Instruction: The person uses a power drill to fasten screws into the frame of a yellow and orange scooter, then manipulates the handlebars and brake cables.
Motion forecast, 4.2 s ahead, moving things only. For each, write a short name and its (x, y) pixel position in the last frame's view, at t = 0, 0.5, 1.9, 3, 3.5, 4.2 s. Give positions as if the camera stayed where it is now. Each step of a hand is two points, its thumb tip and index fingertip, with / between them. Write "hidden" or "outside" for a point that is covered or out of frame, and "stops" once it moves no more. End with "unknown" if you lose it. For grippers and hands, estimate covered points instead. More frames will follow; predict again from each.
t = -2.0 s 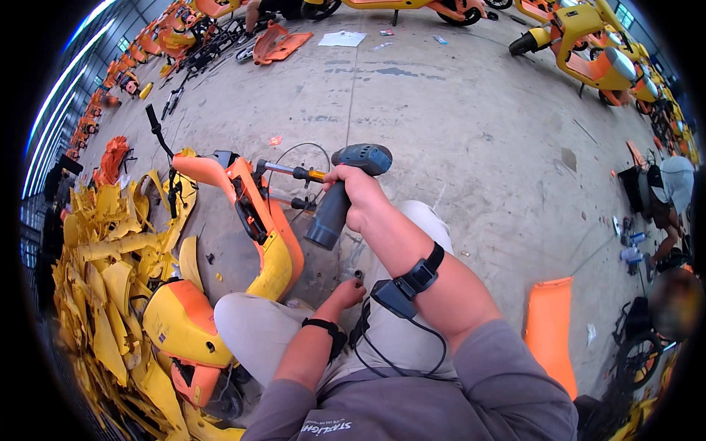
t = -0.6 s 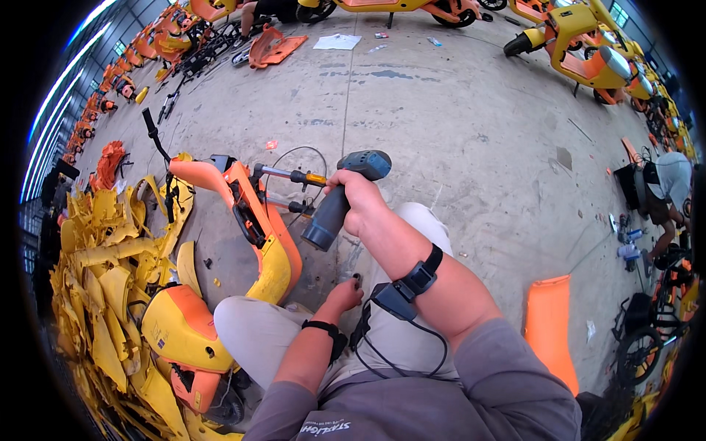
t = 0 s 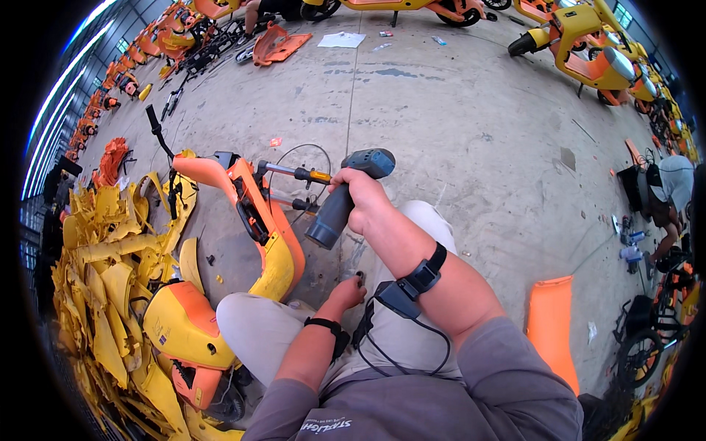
blue and black cordless drill: (350, 190) (349, 191) (356, 196) (377, 202) (370, 212) (359, 221)
left hand: (363, 289)/(360, 284) (363, 289)/(360, 283) (369, 291)/(366, 284) (379, 307)/(368, 308) (370, 306)/(364, 300) (333, 277)/(329, 271)
right hand: (335, 176)/(336, 176) (334, 177)/(335, 178) (339, 183)/(341, 185) (363, 186)/(364, 189) (354, 196)/(355, 198) (342, 205)/(344, 208)

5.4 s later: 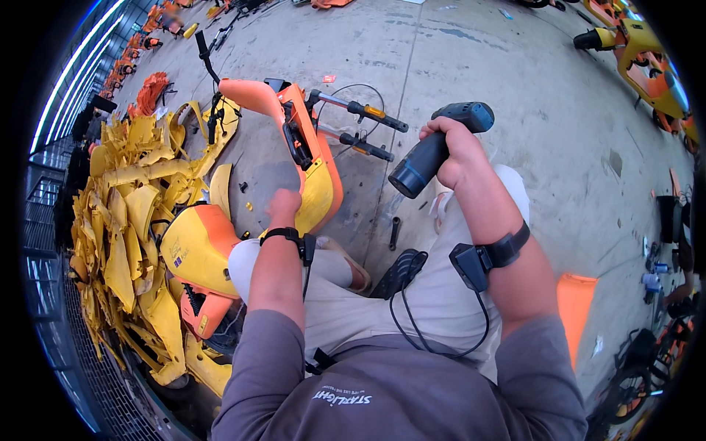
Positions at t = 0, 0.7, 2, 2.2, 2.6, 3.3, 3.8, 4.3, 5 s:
blue and black cordless drill: (440, 141) (392, 99) (380, 203) (377, 205) (376, 204) (371, 198) stops
left hand: (299, 193)/(294, 193) (351, 147)/(342, 156) (353, 189)/(362, 194) (352, 189)/(362, 194) (352, 187)/(362, 192) (349, 176)/(357, 182) stops
right hand: (434, 123)/(434, 127) (373, 91)/(372, 94) (384, 207)/(363, 192) (381, 209)/(361, 193) (379, 209)/(362, 191) (373, 198)/(358, 180) (366, 192)/(360, 182) stops

